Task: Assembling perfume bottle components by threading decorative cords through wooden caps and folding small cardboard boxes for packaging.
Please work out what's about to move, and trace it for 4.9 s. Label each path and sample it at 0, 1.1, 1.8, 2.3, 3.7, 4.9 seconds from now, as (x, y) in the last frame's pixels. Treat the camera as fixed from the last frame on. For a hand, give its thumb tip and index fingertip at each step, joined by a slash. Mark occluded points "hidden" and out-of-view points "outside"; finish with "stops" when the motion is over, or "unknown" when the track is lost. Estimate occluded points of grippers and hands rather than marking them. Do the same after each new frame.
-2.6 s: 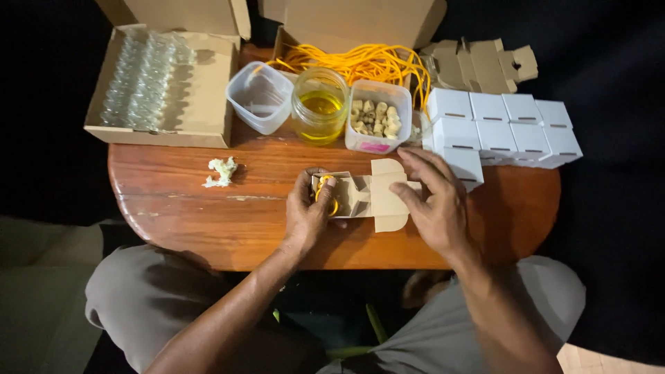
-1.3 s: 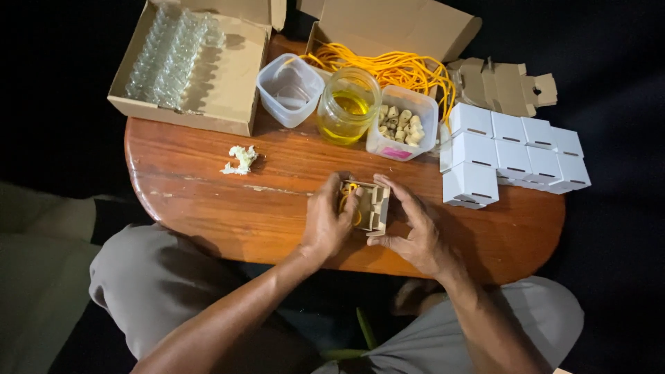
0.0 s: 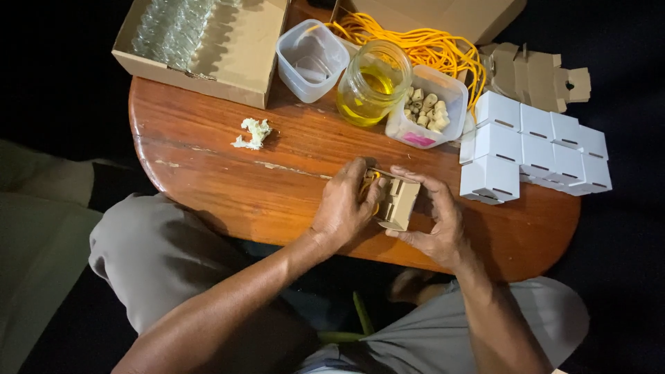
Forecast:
left hand: (381, 180)/(376, 169) (380, 178)/(375, 163) (382, 181)/(376, 167) (382, 183)/(377, 169) (369, 169)/(394, 166) (381, 180)/(390, 181)
right hand: (386, 235)/(409, 176) (389, 231)/(416, 175) (385, 234)/(410, 177) (387, 233)/(405, 176) (372, 226)/(380, 186) (365, 230)/(375, 190)

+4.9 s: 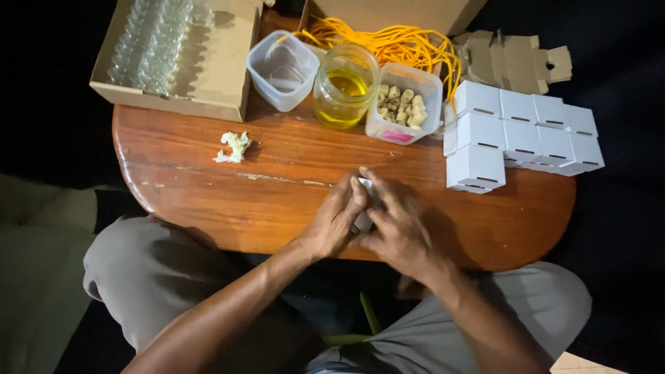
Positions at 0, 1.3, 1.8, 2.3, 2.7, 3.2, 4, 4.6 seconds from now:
small white cardboard box: (363, 205) (362, 194) (366, 195) (373, 199) (411, 225) (453, 222) (505, 183) (476, 170)
left hand: (359, 181)/(372, 181) (367, 197)/(362, 174) (375, 196)/(367, 172) (377, 198)/(371, 165) (401, 205)/(414, 225) (448, 214)/(439, 213) (460, 211)/(469, 185) (453, 211)/(447, 164)
right hand: (348, 232)/(353, 192) (598, 356)/(595, 351) unknown

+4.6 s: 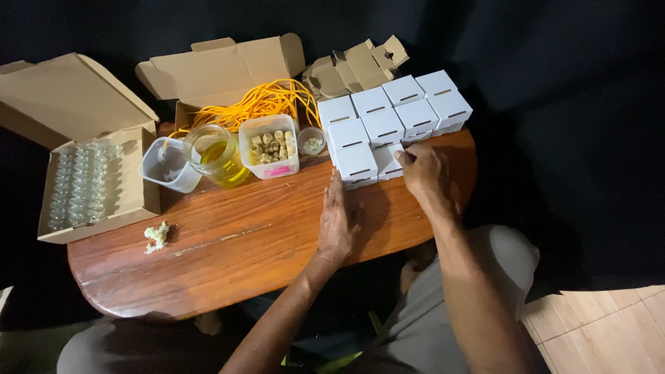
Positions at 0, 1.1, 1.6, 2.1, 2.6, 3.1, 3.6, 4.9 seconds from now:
left hand: (363, 207)/(336, 172) (320, 259)/(316, 215) (290, 238)/(292, 211) (287, 241)/(288, 211) (285, 240)/(288, 209) (282, 227)/(284, 206) (256, 201)/(258, 200) (118, 167)/(125, 178)
right hand: (395, 154)/(404, 156) (326, 230)/(329, 234) (305, 235)/(311, 236) (304, 236)/(302, 232) (306, 238)/(302, 232) (295, 233)/(299, 231) (287, 229)/(298, 230) (276, 233)/(284, 235)

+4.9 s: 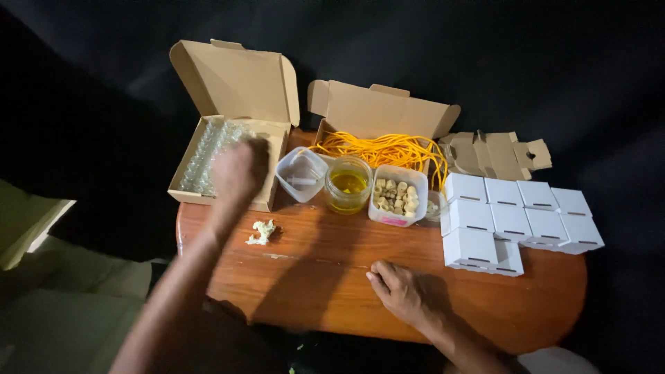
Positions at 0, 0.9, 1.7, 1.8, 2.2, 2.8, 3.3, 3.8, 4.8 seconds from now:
small clear glass bottle: hidden (245, 130) (366, 268) (366, 268) (372, 258) (372, 258) (377, 257) (378, 255) (372, 254)
crumpled white tissue: (262, 232) (262, 232) (262, 232) (262, 232) (257, 228) (368, 251) (372, 252) (374, 248) (368, 250)
left hand: (259, 152)/(258, 163) (245, 128)/(240, 135) (361, 267)/(365, 257) (358, 265)/(362, 254) (278, 234)/(279, 228) (371, 253)/(375, 243) (369, 260)/(369, 257) (380, 269)/(376, 245) (366, 252)/(361, 257)
right hand: (371, 273)/(377, 278) (371, 270)/(377, 273) (366, 281)/(365, 258) (368, 276)/(364, 264) (376, 265)/(372, 266) (377, 263)/(375, 262) (380, 263)/(377, 258) stops

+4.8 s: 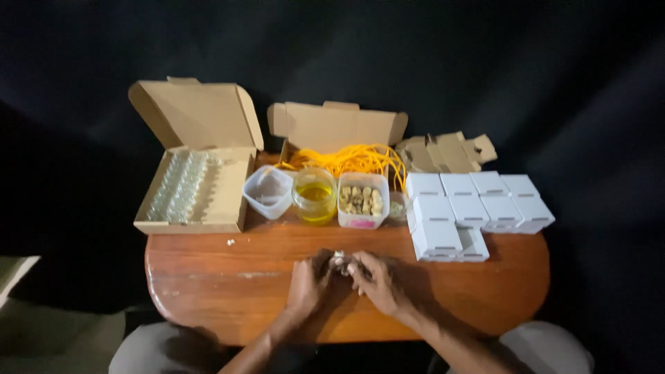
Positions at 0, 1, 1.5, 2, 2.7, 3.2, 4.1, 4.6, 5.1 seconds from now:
left hand: (338, 263)/(334, 270) (342, 269)/(347, 252) (341, 270)/(337, 265) (341, 275)/(340, 261) (344, 284)/(333, 252) (336, 293)/(331, 265) (347, 281)/(336, 265) (334, 262)/(333, 260) (337, 260)/(340, 259)

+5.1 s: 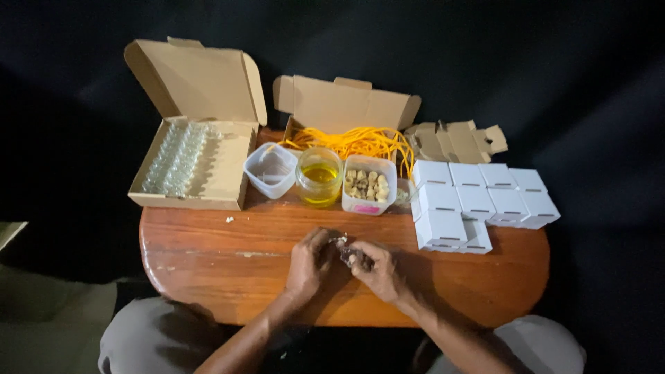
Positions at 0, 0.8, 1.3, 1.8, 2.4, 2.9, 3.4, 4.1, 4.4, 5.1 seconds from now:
left hand: (339, 243)/(343, 242) (342, 248)/(345, 245) (347, 247)/(346, 243) (344, 246)/(345, 241) (351, 254)/(352, 248) (343, 246)/(340, 244) (348, 251)/(346, 246) (346, 244)/(342, 239) (342, 236)/(336, 233) (347, 243)/(346, 236)
right hand: (351, 259)/(348, 250) (356, 245)/(355, 250) (357, 242)/(352, 248) (360, 240)/(355, 247) (359, 241)/(354, 251) (352, 253)/(352, 232) (358, 240)/(358, 259) (357, 243)/(359, 260) (350, 257)/(353, 225) (355, 242)/(363, 268)

